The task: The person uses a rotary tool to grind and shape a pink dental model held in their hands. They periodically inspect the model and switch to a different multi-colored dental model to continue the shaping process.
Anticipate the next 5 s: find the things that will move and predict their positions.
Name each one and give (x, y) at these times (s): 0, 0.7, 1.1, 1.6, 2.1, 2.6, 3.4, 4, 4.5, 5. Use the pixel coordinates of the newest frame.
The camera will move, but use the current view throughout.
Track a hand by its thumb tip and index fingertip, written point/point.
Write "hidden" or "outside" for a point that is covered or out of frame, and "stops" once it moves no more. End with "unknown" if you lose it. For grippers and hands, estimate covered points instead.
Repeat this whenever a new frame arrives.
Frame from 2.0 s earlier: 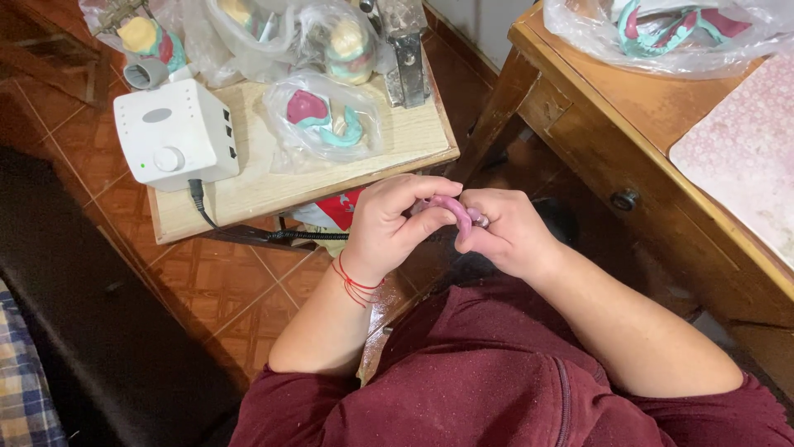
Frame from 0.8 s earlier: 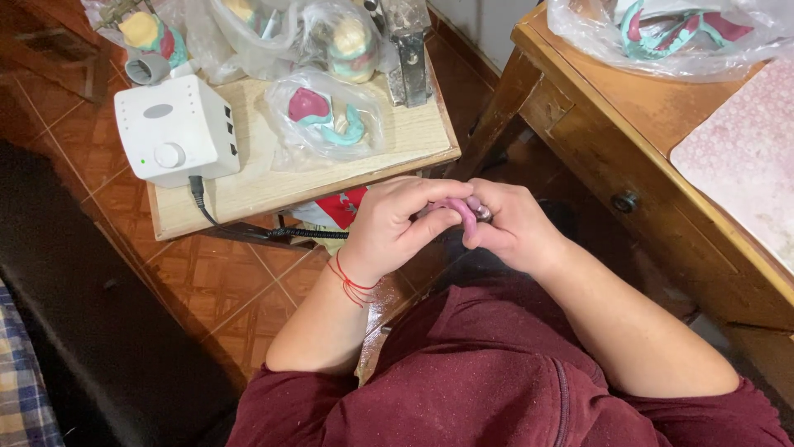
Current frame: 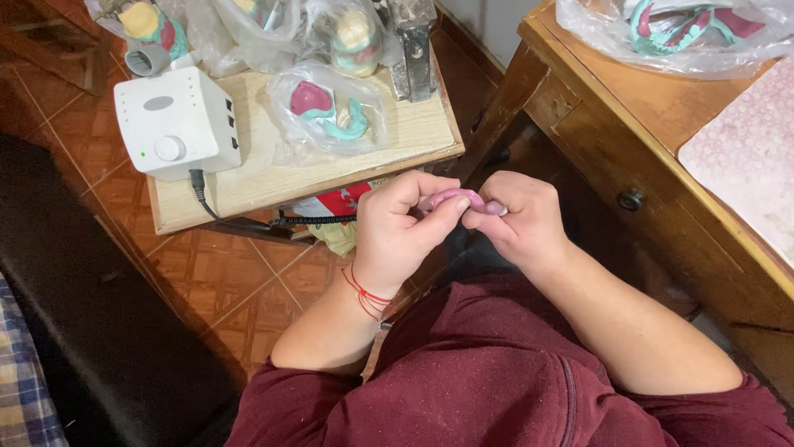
rotary tool handpiece with pink bur: (494, 209) (491, 207) (493, 200) (518, 195) (518, 200) (484, 221) (494, 207) (499, 202) (497, 201) (495, 210)
pink U-shaped dental plate: (457, 196) (455, 194) (455, 195) (462, 195) (463, 224) (469, 218) stops
left hand: (465, 198)/(459, 183) (459, 195)/(454, 180) (458, 196)/(453, 182) (465, 200)/(474, 185) (482, 258)/(483, 170) (493, 261)/(480, 174) (500, 262)/(488, 174) (494, 260)/(484, 176) (490, 262)/(485, 178) (496, 261)/(486, 170)
right hand: (456, 204)/(485, 215) (457, 201)/(490, 213) (460, 193)/(494, 210) (467, 196)/(483, 196) (466, 200)/(481, 210) (462, 233)/(462, 221) (466, 218)/(480, 228) (457, 224)/(473, 215) (458, 228)/(469, 219) (462, 222)/(468, 220)

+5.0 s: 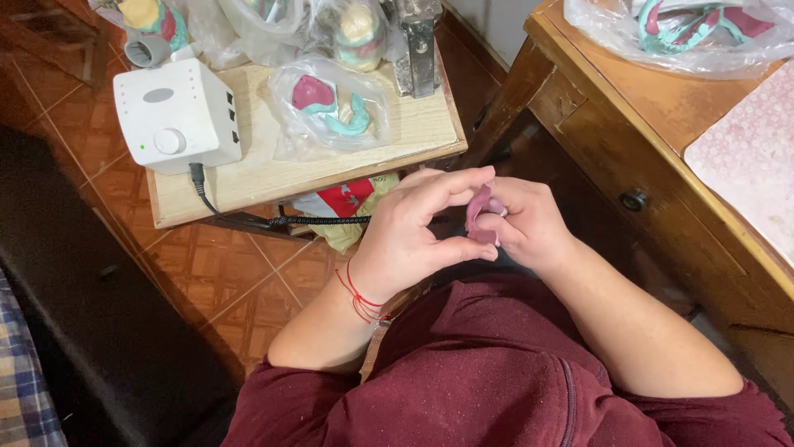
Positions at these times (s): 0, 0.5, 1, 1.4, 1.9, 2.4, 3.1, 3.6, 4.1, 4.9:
rotary tool handpiece with pink bur: (496, 207) (482, 216) (534, 197) (526, 198) (499, 209) (499, 207) (510, 199) (499, 197) (500, 194) (504, 192)
pink U-shaped dental plate: (475, 214) (468, 214) (464, 216) (458, 201) (458, 220) (454, 234) (442, 208) (454, 213) (359, 108) (363, 119)
left hand: (498, 260)/(489, 167) (491, 256)/(487, 170) (491, 245)/(493, 174) (464, 205)/(469, 180) (460, 205)/(463, 191) (469, 217)/(470, 208) (444, 201)/(432, 185) (449, 243)/(452, 227) (359, 126)/(360, 120) (365, 118)/(362, 126)
right hand: (464, 219)/(469, 218) (461, 216)/(466, 217) (477, 194)/(485, 186) (483, 175)/(471, 188) (466, 208)/(485, 206) (464, 207)/(495, 213) (461, 206)/(459, 209) (456, 197)/(456, 224) (466, 195)/(458, 198) (467, 192)/(459, 195)

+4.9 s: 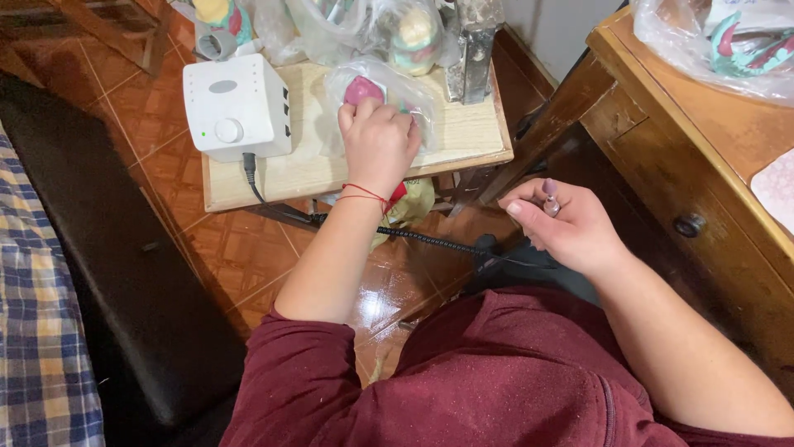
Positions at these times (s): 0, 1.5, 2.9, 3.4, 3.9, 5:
rotary tool handpiece with pink bur: (550, 206) (586, 229) (553, 234) stops
clear plastic bag with rolled rim: (330, 27) (328, 10) (321, 39) (322, 36) (322, 26) (318, 23)
left hand: (412, 122)/(408, 130) (333, 78)/(337, 93) (368, 103)/(351, 36) (334, 44)/(345, 36) (338, 50)/(343, 29) (334, 42)/(342, 26)
right hand: (512, 203)/(502, 205) (550, 193)/(548, 193) (519, 242)/(538, 243) (517, 243)/(534, 242) (524, 240)/(543, 242) (523, 241)/(532, 242)

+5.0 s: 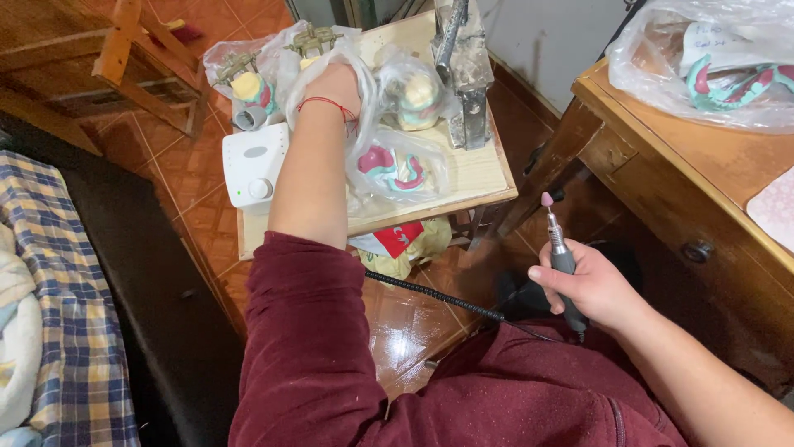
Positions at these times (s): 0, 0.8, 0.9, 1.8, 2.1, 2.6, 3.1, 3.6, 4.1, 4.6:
rotary tool handpiece with pink bur: (563, 263) (567, 261) (565, 261) (585, 229) (591, 237) (592, 241) (595, 241) (593, 243) (559, 245) (563, 240)
broad pink palate plate: hidden hidden hidden (539, 232) (540, 236) (535, 240) (531, 241) (526, 247) (496, 294) (349, 110)
teal dental cast: hidden hidden (350, 95) (548, 228) (554, 231) (551, 233) (551, 232) (548, 233) (522, 261) (343, 94)
left hand: (347, 105)/(354, 90) (335, 102)/(339, 88) (329, 97)/(331, 84) (561, 277)/(551, 182) (548, 261)/(557, 196) (544, 260)/(558, 201) (540, 260)/(550, 200) (542, 264)/(541, 201) (491, 337)/(518, 284) (373, 124)/(358, 132)
right hand: (532, 273)/(541, 273) (533, 271)/(551, 272) (531, 271)/(549, 270) (569, 226)/(551, 218) (564, 239)/(568, 239) (559, 245)/(573, 250) (553, 246)/(570, 252) (555, 243)/(569, 253) (545, 243)/(535, 238) (545, 224)/(540, 243)

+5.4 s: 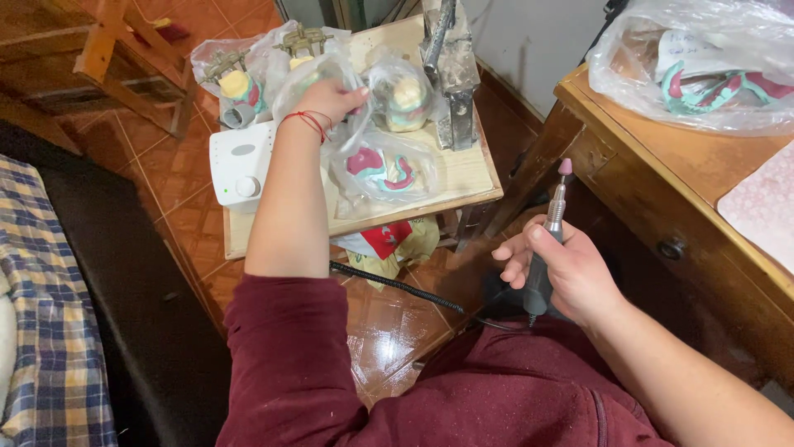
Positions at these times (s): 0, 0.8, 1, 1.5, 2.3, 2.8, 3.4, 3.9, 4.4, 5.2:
rotary tool handpiece with pink bur: (550, 242) (547, 242) (583, 234) (555, 240) (560, 243) (560, 243) (558, 241) (547, 261) (557, 257) (553, 251)
broad pink palate plate: hidden (485, 217) (527, 231) (511, 229) (533, 241) (532, 242) (533, 246) (528, 246) (538, 248) (535, 244)
left hand: (368, 91)/(352, 111) (523, 225)/(504, 210) (525, 236)/(520, 230) (514, 231)/(512, 231) (531, 243)/(518, 249) (530, 245)/(518, 250) (530, 248)/(518, 253) (525, 239)/(512, 244) (543, 246)/(526, 248) (534, 239)/(517, 243)
right hand: (528, 225)/(524, 237) (498, 249)/(508, 236) (531, 229)/(537, 230) (531, 239)/(526, 243) (534, 243)/(546, 275) (533, 243)/(545, 275) (530, 246)/(556, 264) (515, 253)/(529, 273) (526, 262)/(532, 267) (520, 251)/(530, 276)

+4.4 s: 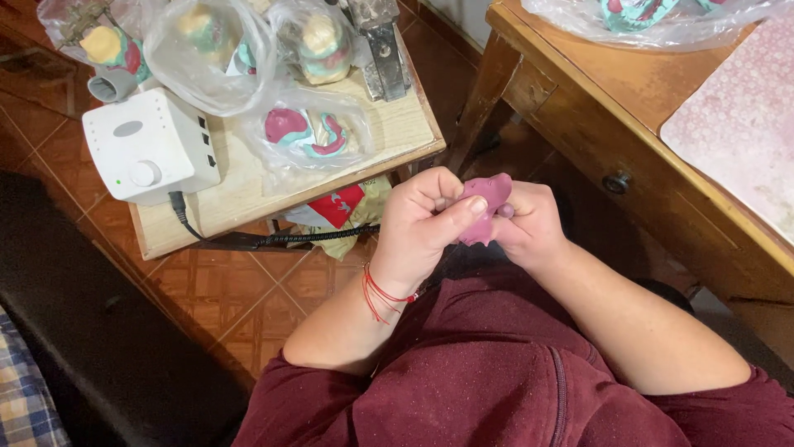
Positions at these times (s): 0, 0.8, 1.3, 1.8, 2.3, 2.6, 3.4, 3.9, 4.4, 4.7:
rotary tool handpiece with pink bur: (505, 211) (500, 206) (504, 204) (506, 195) (497, 216) (495, 221) (496, 215) (514, 208) (523, 198) (528, 191)
broad pink palate plate: (483, 206) (480, 201) (475, 201) (477, 209) (445, 173) (461, 191) (468, 195) (449, 171) (454, 172) (460, 185)
left hand: (487, 202)/(469, 208) (478, 195)/(460, 202) (474, 199)/(458, 204) (477, 207)/(463, 208) (466, 189)/(438, 174) (477, 199)/(453, 197) (482, 206)/(454, 213) (462, 186)/(440, 162) (480, 183)/(458, 181) (478, 188)/(462, 178)
right hand: (472, 222)/(480, 225) (464, 211)/(478, 236) (461, 225)/(473, 211) (460, 229)/(499, 213) (454, 226)/(488, 230) (453, 229)/(490, 229) (467, 236)/(494, 228) (459, 208)/(475, 206) (469, 196)/(475, 192) (477, 191)/(485, 194)

